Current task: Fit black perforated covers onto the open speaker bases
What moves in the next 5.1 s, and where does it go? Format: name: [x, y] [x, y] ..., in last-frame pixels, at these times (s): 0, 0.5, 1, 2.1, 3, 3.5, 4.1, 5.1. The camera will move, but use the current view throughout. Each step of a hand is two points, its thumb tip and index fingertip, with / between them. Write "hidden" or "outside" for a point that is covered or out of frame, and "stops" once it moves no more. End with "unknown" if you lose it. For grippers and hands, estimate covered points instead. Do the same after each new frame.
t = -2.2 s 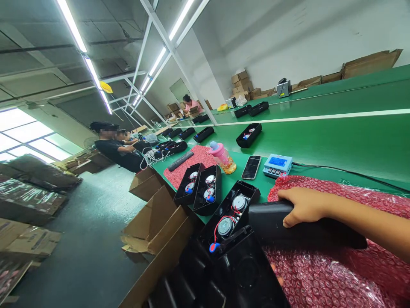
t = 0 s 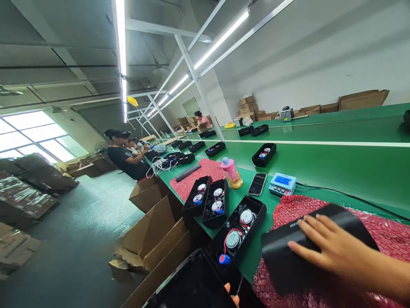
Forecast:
assembled black speaker: [317, 248] hidden hidden outside stops
black perforated cover: hidden hidden [180, 307] hidden [266, 257] [267, 248] [266, 258] [272, 288]
black speaker base with drivers: [238, 233] [238, 233] [238, 233] [310, 225] [350, 256] [352, 256] [356, 255] [358, 255]

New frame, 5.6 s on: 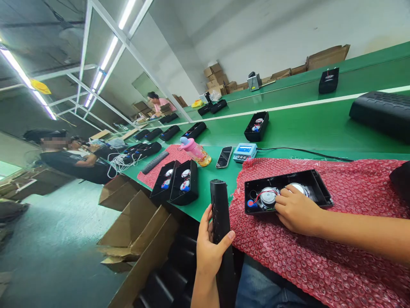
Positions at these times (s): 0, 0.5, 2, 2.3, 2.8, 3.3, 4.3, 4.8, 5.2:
black perforated cover: [222, 237] [224, 239] [290, 187] [290, 191] [291, 191] [288, 190] [264, 190] stops
black speaker base with drivers: [287, 193] [287, 193] [294, 203] [293, 206] [296, 205] [293, 205] [269, 203] stops
left hand: [232, 228]/[211, 206] [231, 228]/[213, 206] [288, 215]/[299, 178] [287, 215]/[298, 179] [286, 214]/[297, 179] [286, 216]/[296, 178] [251, 218]/[245, 188] [251, 218]/[245, 189] [250, 215]/[246, 189]
right hand: [277, 212]/[280, 214] [277, 212]/[280, 213] [292, 159]/[299, 170] [290, 169]/[292, 176] [290, 171]/[294, 178] [290, 175]/[288, 176] [271, 204]/[255, 176] [274, 204]/[258, 177] [270, 205]/[254, 178]

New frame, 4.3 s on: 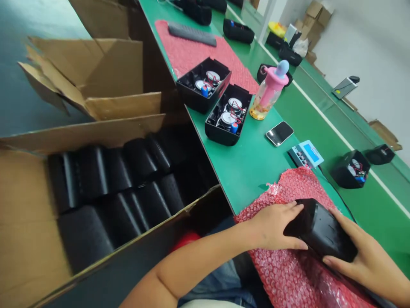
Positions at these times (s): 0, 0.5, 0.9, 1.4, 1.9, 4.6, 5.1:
black perforated cover: [322, 228] [323, 228] [319, 228] [330, 240] [332, 240] [252, 169] [252, 169]
black speaker base with drivers: [314, 241] [316, 243] [313, 243] [312, 248] [330, 257] [248, 185] [248, 185]
black speaker base with drivers: [350, 169] [350, 169] [350, 169] [350, 169] [350, 169] [335, 223] [342, 228]
left hand: [312, 255]/[303, 204] [313, 256]/[303, 205] [311, 250]/[303, 206] [287, 237]/[295, 203] [349, 295]/[387, 263] unknown
right hand: [325, 250]/[331, 210] [326, 253]/[330, 212] [323, 250]/[327, 210] [321, 252]/[326, 208] [372, 204]/[377, 198] [338, 237]/[332, 231] [339, 230]/[338, 228]

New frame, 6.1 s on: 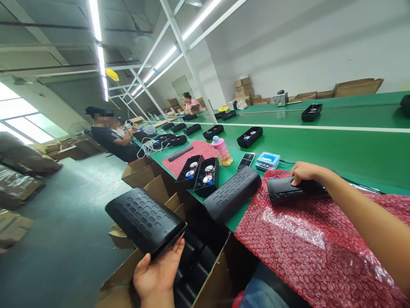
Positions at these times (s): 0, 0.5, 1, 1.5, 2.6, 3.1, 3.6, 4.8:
black speaker base with drivers: [297, 189] [297, 190] [298, 190] [297, 191] [281, 213] [281, 213] [281, 213] [295, 213]
black perforated cover: [146, 221] [154, 213] [161, 210] [168, 209] [277, 205] [333, 184] [305, 199] [300, 201]
black perforated cover: hidden hidden hidden hidden [250, 205] [244, 216] [260, 202] [252, 199]
left hand: [150, 252]/[161, 231] [155, 249]/[166, 227] [162, 251]/[171, 226] [168, 250]/[174, 226] [240, 276]/[250, 217] [240, 252]/[235, 224] [254, 225]/[251, 206] [241, 213]/[243, 204]
right hand: [288, 184]/[295, 183] [288, 184]/[295, 183] [286, 184]/[294, 183] [286, 183]/[295, 183] [274, 226]/[269, 190] [354, 162]/[320, 175] [329, 215]/[322, 219] [308, 230]/[291, 190]

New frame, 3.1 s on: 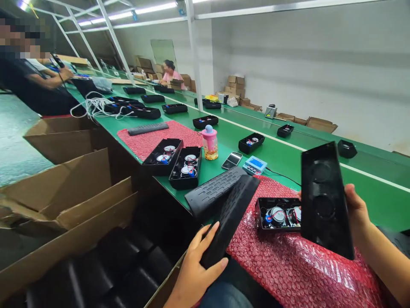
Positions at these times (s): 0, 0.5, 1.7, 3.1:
black speaker base with drivers: [288, 216] [288, 216] [284, 220] [275, 216]
black perforated cover: [325, 199] [291, 209] [286, 210] [275, 203]
black perforated cover: [231, 218] [248, 206] [241, 201] [304, 212]
left hand: [224, 256]/[219, 226] [239, 228]/[237, 208] [229, 215]/[229, 206] [272, 220]/[286, 224]
right hand: [347, 186]/[313, 190] [311, 224]/[302, 228] [287, 236]/[277, 199] [318, 217]/[298, 206]

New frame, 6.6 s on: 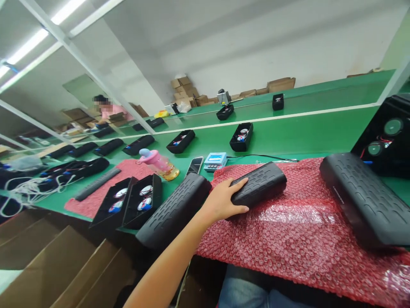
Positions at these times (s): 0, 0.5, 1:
black perforated cover: [366, 197] [366, 197] [352, 195]

